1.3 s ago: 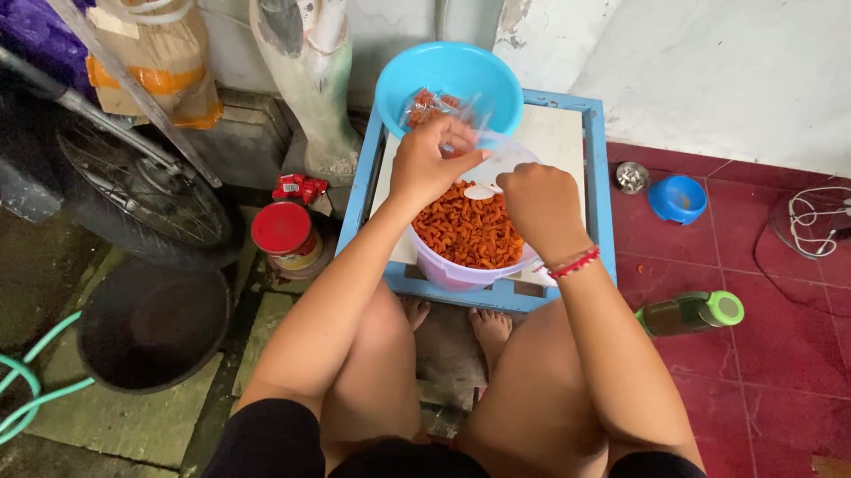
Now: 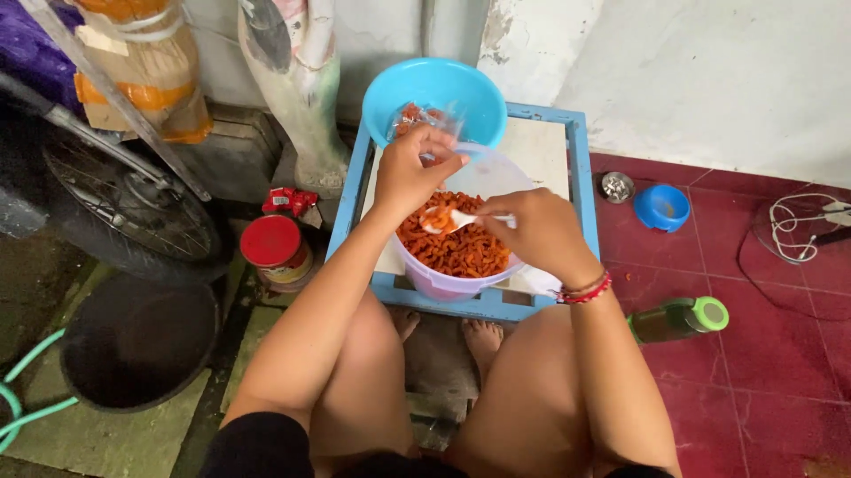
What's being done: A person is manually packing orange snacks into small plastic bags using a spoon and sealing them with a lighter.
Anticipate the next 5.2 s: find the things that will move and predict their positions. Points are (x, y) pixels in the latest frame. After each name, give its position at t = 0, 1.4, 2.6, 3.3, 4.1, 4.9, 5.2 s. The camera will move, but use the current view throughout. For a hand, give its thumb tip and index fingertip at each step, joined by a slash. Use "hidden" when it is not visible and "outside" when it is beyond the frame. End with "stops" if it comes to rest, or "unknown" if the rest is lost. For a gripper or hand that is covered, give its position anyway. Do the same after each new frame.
white plastic spoon: (460, 219) (539, 142) (536, 140) (538, 142) (516, 151) (478, 202) (465, 231)
small clear plastic snack bag: (443, 143) (468, 183) (479, 175) (471, 177) (475, 186) (463, 147) (459, 148)
left hand: (460, 161)/(452, 148) (477, 199)/(473, 185) (477, 203)/(473, 189) (477, 200)/(473, 186) (487, 215)/(488, 200) (470, 159)/(478, 147) (473, 159)/(476, 141)
right hand: (487, 220)/(481, 216) (564, 153)/(562, 146) (558, 154)/(555, 144) (563, 149)/(556, 145) (539, 159)/(539, 159) (503, 198)/(497, 201) (478, 225)/(480, 228)

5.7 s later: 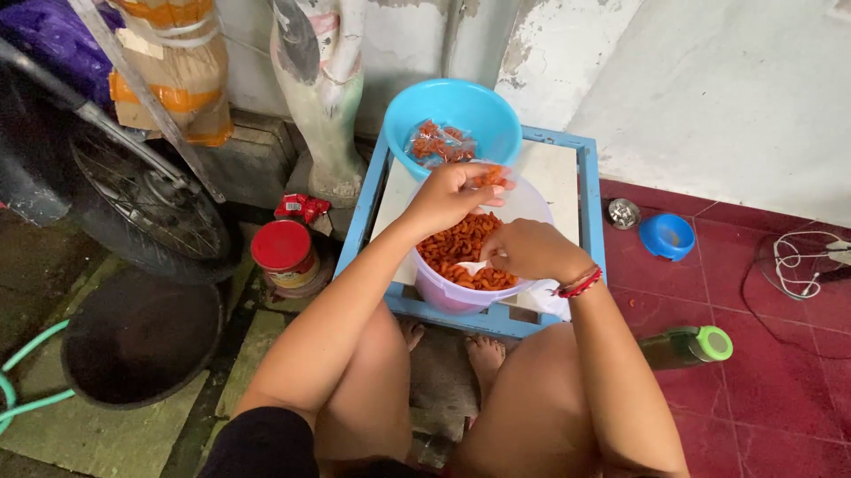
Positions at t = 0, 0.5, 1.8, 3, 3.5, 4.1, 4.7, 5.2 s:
white plastic spoon: (484, 264) (476, 262) (530, 202) (574, 166) (568, 161) (497, 219) (461, 263) (476, 261)
small clear plastic snack bag: (491, 177) (485, 170) (465, 158) (496, 197) (502, 194) (481, 174) (477, 179) (495, 163)
left hand: (499, 190)/(505, 172) (489, 181)/(500, 164) (479, 168)/(479, 152) (503, 214)/(498, 200) (508, 217)/(503, 206) (507, 199)/(495, 163) (502, 193)/(501, 175) (494, 175)/(496, 169)
right hand: (496, 258)/(493, 261) (496, 257)/(478, 257) (556, 212)/(545, 206) (592, 182)/(590, 173) (586, 178)/(580, 166) (515, 220)/(513, 222) (476, 258)/(488, 264) (494, 257)/(481, 255)

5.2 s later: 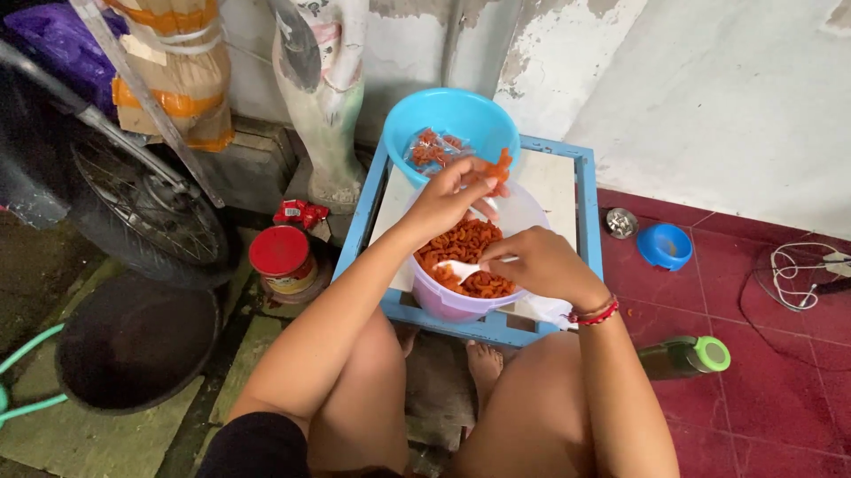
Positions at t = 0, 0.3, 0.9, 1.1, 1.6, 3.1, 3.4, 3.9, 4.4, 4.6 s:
white plastic spoon: (477, 267) (499, 233) (509, 226) (513, 225) (534, 210) (503, 257) (482, 274) stops
small clear plastic snack bag: (496, 171) (481, 154) (479, 151) (477, 149) (466, 164) (498, 172) (508, 190) (522, 210) (520, 224) (510, 227)
left hand: (495, 182)/(497, 177) (484, 166)/(487, 161) (489, 160)/(483, 162) (482, 160)/(484, 155) (471, 184)/(472, 180) (498, 180)/(504, 176) (513, 200)/(519, 195) (523, 217)/(524, 212) (522, 211)/(525, 206) (512, 206)/(517, 206)
right hand: (495, 264)/(482, 261) (522, 237)/(509, 235) (532, 229)/(521, 225) (540, 228)/(528, 224) (558, 218)/(549, 216) (519, 247)/(525, 251) (552, 197)/(549, 188) (536, 206)/(538, 204) (532, 216)/(535, 207) (525, 217)/(526, 210)

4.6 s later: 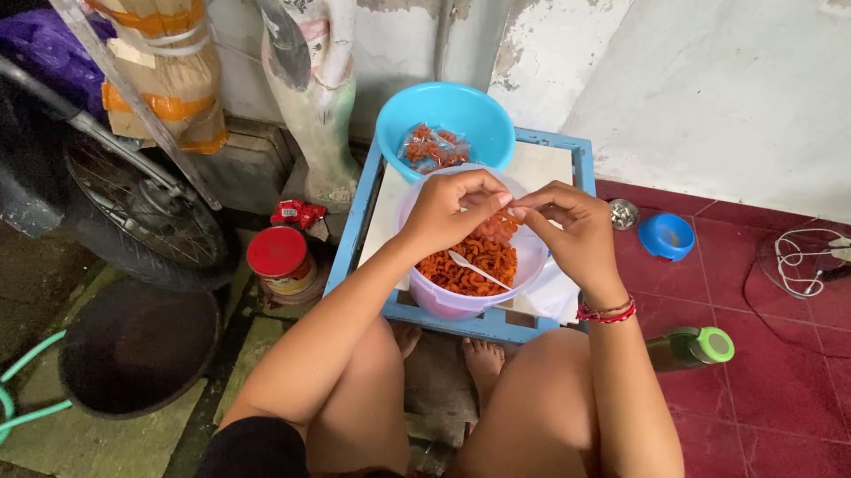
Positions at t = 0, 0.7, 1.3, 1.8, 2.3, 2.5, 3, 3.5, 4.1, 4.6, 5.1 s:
white plastic spoon: (475, 268) (475, 268) (475, 268) (475, 268) (475, 268) (475, 268) (475, 268) (475, 268) (475, 268) (455, 270) (481, 227)
small clear plastic snack bag: (501, 220) (510, 204) (514, 199) (513, 200) (508, 221) (508, 220) (509, 219) (505, 224) (458, 170) (464, 175) (469, 184)
left hand: (502, 200)/(508, 199) (500, 188)/(512, 185) (498, 193)/(511, 186) (495, 185)/(504, 177) (506, 209)/(512, 204) (501, 208)/(505, 204) (507, 217)/(510, 208) (505, 234)/(507, 223) (467, 186)/(464, 171) (470, 193)/(466, 170) (468, 201)/(468, 181)
right hand: (516, 210)/(517, 203) (527, 202)/(531, 196) (523, 198)/(527, 192) (539, 193)/(545, 191) (525, 204)/(527, 201) (533, 198)/(532, 196) (521, 205)/(523, 203) (520, 213)/(521, 209) (484, 251)/(490, 257) (457, 260)/(486, 276) (500, 230)/(496, 229)

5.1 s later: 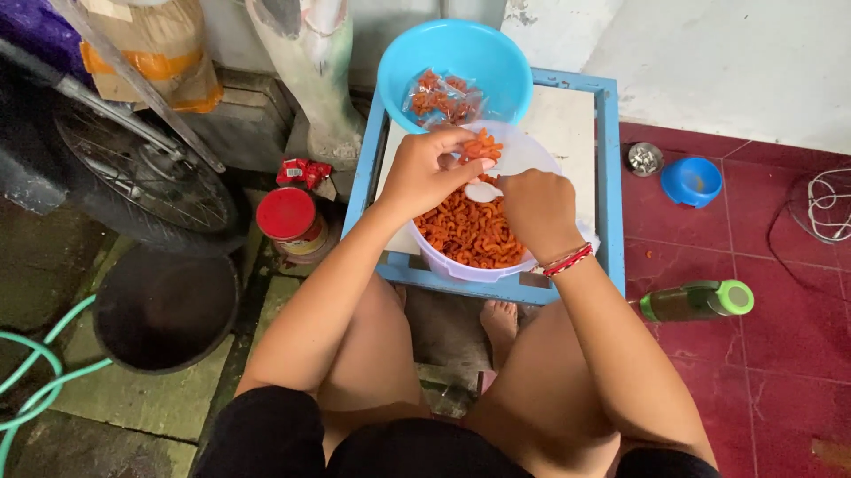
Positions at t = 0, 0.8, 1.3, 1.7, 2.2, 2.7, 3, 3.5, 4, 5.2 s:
white plastic spoon: (495, 191) (472, 235) (484, 236) (536, 214) (578, 159) (581, 145) (510, 207) (472, 232) stops
small clear plastic snack bag: (481, 146) (488, 154) (486, 149) (481, 149) (488, 181) (493, 177) (488, 141) (507, 169) (507, 186) (534, 198)
left hand: (480, 166)/(480, 142) (488, 173)/(488, 155) (487, 168)/(489, 153) (485, 167)/(487, 154) (484, 201)/(485, 184) (491, 196)/(498, 187) (485, 161)/(492, 134) (505, 188)/(510, 166) (520, 198)/(519, 178) (527, 209)/(527, 198)
right hand: (515, 193)/(511, 191) (482, 225)/(495, 232) (496, 227)/(498, 230) (552, 215)/(561, 217) (596, 163)/(607, 167) (594, 151)/(595, 157) (530, 210)/(530, 207) (534, 173)/(538, 148) (525, 180)/(530, 172) (536, 203)/(539, 187)

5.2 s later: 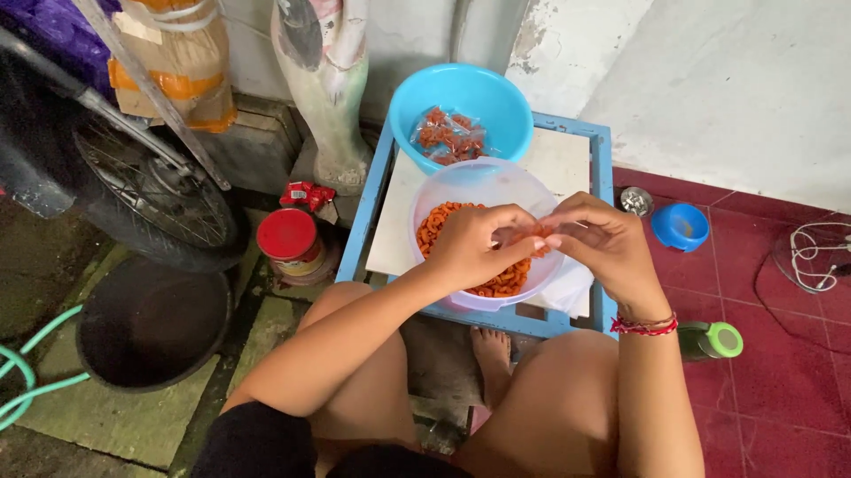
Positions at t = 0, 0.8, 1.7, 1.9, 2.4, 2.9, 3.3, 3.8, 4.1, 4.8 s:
small clear plastic snack bag: (541, 234) (536, 241) (534, 241) (535, 244) (527, 245) (523, 244) (528, 233) stops
left hand: (535, 244)/(535, 234) (531, 237)/(533, 226) (523, 224)/(530, 215) (531, 233)/(537, 224) (524, 224)/(532, 224) (523, 223)/(531, 217) (521, 217)/(527, 209) (516, 227)/(523, 219) (516, 214)/(528, 210) (525, 220)/(533, 203)
right hand: (543, 239)/(545, 224) (542, 226)/(544, 221) (546, 232)/(553, 224) (544, 232)/(557, 220) (546, 225)/(558, 217) (536, 230)/(547, 215) (549, 215)/(553, 206) (548, 216)/(549, 208) (554, 210)/(554, 205) (549, 218)/(550, 213)

